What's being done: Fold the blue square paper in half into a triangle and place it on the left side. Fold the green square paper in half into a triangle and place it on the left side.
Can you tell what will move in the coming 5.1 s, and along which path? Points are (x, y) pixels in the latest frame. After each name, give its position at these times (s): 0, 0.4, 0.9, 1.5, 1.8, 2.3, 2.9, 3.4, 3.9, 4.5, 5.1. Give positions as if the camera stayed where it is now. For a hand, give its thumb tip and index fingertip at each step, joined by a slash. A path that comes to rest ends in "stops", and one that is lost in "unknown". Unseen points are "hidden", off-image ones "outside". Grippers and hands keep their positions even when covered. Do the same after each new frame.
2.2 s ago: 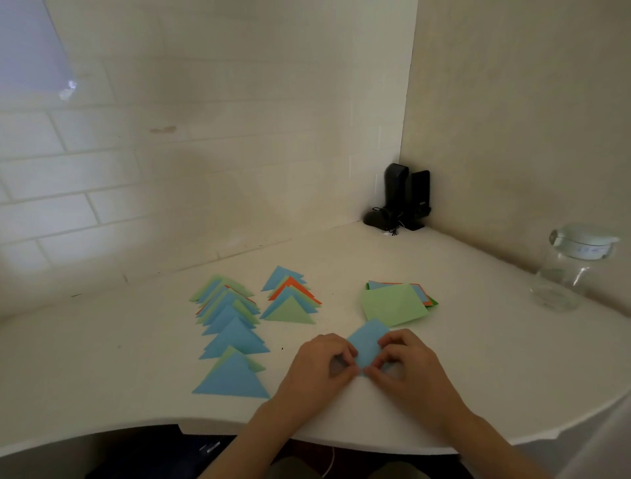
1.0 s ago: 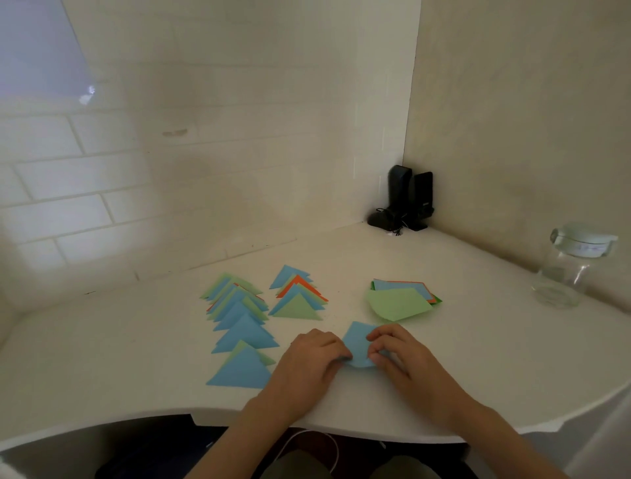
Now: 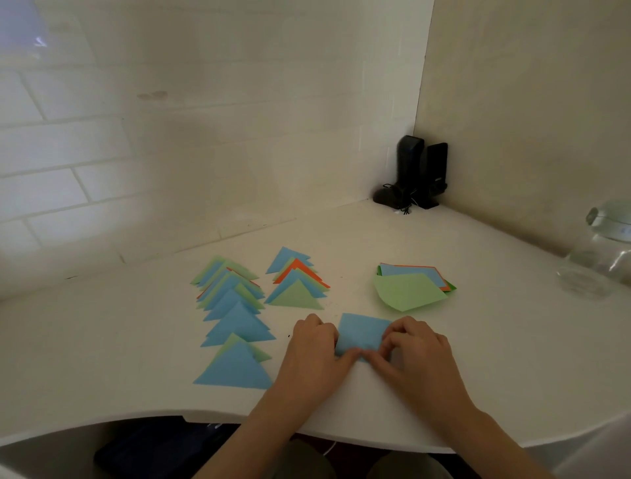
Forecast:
blue square paper: (362, 335) (363, 337) (380, 342) (366, 342) (362, 337) (362, 337) (363, 342) (363, 341) (301, 299) (294, 296) (294, 296)
light green square paper: (408, 291) (408, 291) (408, 291) (408, 291) (408, 291) (408, 291) (408, 291) (408, 291) (399, 288) (398, 309) (383, 335)
left hand: (360, 342)/(335, 342) (347, 344)/(332, 339) (375, 350)/(361, 351) (346, 349)/(349, 351) (346, 343)/(334, 343) (355, 328)/(337, 329) (323, 339)/(329, 330) (360, 337)/(352, 311) (296, 293)/(292, 279) (369, 335)/(376, 307) (374, 361)/(362, 359)
right hand: (364, 353)/(384, 362) (367, 354)/(382, 349) (390, 333)/(381, 333) (379, 350)/(375, 337) (379, 337)/(385, 341) (369, 336)/(389, 343) (389, 347)/(402, 342) (399, 322)/(407, 312) (399, 308)/(400, 307) (397, 337)/(406, 334) (376, 363)/(379, 365)

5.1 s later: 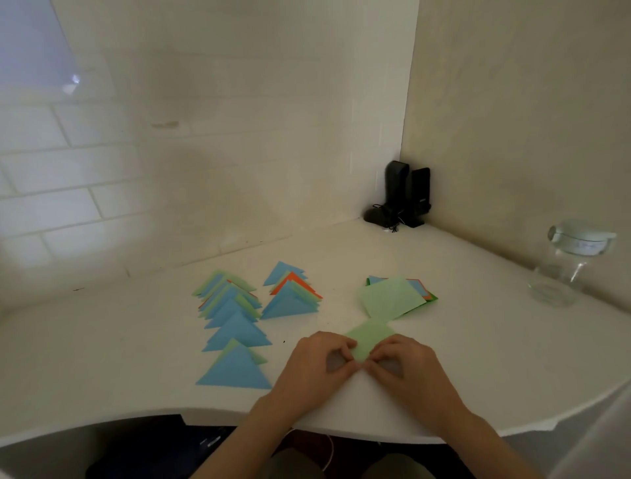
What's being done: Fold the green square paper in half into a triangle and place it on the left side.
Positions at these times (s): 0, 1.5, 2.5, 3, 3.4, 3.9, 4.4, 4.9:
light green square paper: (369, 338) (355, 347) (357, 345) (359, 346) (360, 352) stops
left hand: (361, 361)/(351, 361) (344, 366)/(346, 364) (345, 357)/(339, 344) (326, 355)/(358, 359) (364, 380)/(346, 365) (341, 353)/(337, 356) (348, 341)/(336, 343) (324, 350)/(334, 338)
right hand: (363, 362)/(366, 366) (360, 362)/(366, 368) (361, 359)/(375, 342) (393, 359)/(373, 318) (371, 354)/(364, 352) (360, 351)/(377, 358) (361, 348)/(381, 351) (382, 354)/(388, 348)

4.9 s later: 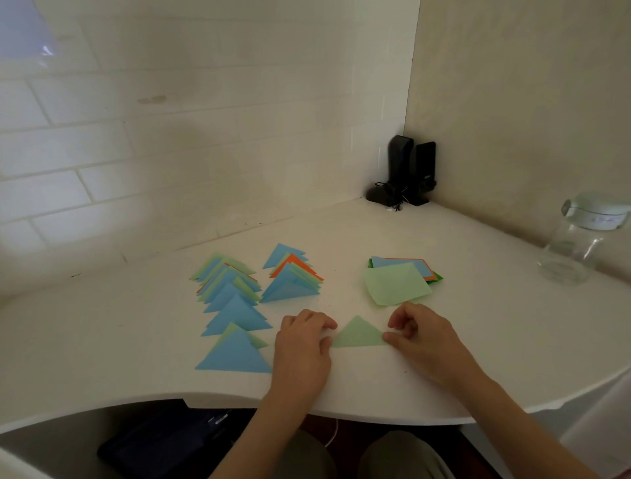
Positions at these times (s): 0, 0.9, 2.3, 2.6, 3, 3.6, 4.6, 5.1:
light green square paper: (358, 335) (303, 300) (287, 298) stops
light green square paper: (396, 283) (396, 283) (371, 324) (369, 323) (371, 328) (360, 329) (363, 328) (368, 331)
left hand: (326, 333)/(336, 321) (293, 293)/(288, 293) (364, 349)/(356, 350) (365, 348)/(356, 346) (351, 345)/(354, 338) (340, 356)/(357, 335) (364, 334)/(339, 336) (352, 334)/(339, 332)
right hand: (385, 336)/(392, 330) (375, 313)/(386, 297) (365, 349)/(369, 352) (365, 351)/(369, 338) (376, 351)/(370, 337) (365, 341)/(367, 346) (365, 343)/(380, 351) (363, 344)/(364, 318)

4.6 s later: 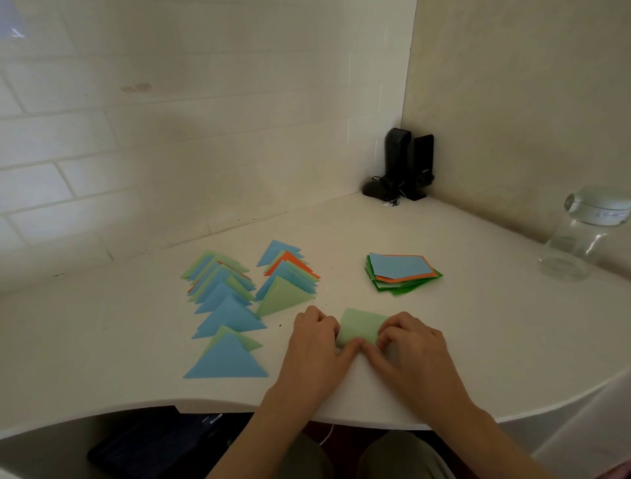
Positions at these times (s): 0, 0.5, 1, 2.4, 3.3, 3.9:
light green square paper: (362, 328) (367, 331) (371, 338) (358, 336) (366, 337) (296, 300)
left hand: (363, 334)/(336, 337) (350, 335)/(337, 333) (360, 334)/(355, 333) (343, 329)/(330, 330) (368, 330)/(343, 310) (283, 292)/(278, 292)
right hand: (363, 344)/(380, 353) (362, 345)/(362, 318) (378, 335)/(371, 310) (363, 338)/(382, 328) (387, 344)/(385, 335) (385, 286)/(393, 262)

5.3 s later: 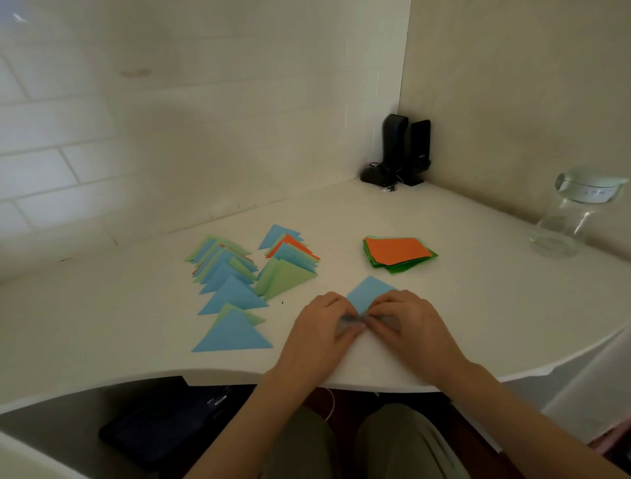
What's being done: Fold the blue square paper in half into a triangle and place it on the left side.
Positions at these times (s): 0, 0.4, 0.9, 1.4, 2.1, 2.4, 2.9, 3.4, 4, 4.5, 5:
blue square paper: (369, 295) (366, 293) (362, 297) (358, 301) (363, 299) (364, 298) (367, 295) (369, 300) (366, 306) (348, 305) (349, 307)
left hand: (365, 321)/(356, 315) (359, 309)/(352, 311) (353, 313)/(355, 305) (334, 323)/(352, 300) (360, 314)/(356, 309) (357, 311)/(342, 311) (360, 304)/(343, 305) (336, 305)/(362, 306) (355, 310)/(361, 306) (347, 300)/(329, 304) (341, 304)/(328, 308)
right hand: (363, 319)/(364, 319) (363, 310)/(370, 313) (363, 314)/(366, 299) (363, 308)/(364, 305) (376, 328)/(374, 317) (372, 313)/(378, 317) (365, 309)/(376, 303) (384, 306)/(372, 286) (366, 317)/(365, 298) (356, 302)/(372, 310) (363, 310)/(378, 301)

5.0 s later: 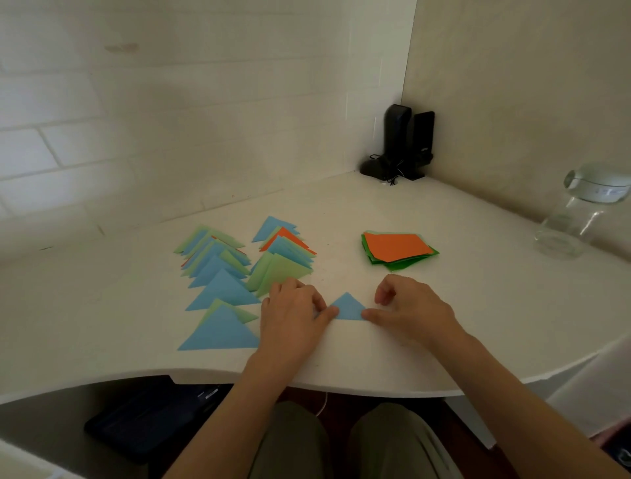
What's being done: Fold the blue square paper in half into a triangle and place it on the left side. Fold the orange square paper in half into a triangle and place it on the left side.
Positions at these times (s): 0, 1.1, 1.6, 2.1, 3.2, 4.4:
blue square paper: (347, 308) (327, 286) (288, 267) stops
orange square paper: (396, 247) (396, 247) (393, 243) (385, 247) (368, 290) (367, 290)
left hand: (338, 302)/(323, 305) (312, 286)/(312, 277) (282, 279)/(280, 264) (298, 275)/(305, 258) (361, 316)/(357, 313) (350, 311)/(360, 306)
right hand: (360, 308)/(376, 300) (383, 282)/(389, 273) (385, 255)/(380, 258) (386, 254)/(393, 253) (362, 319)/(369, 310) (368, 307)/(380, 314)

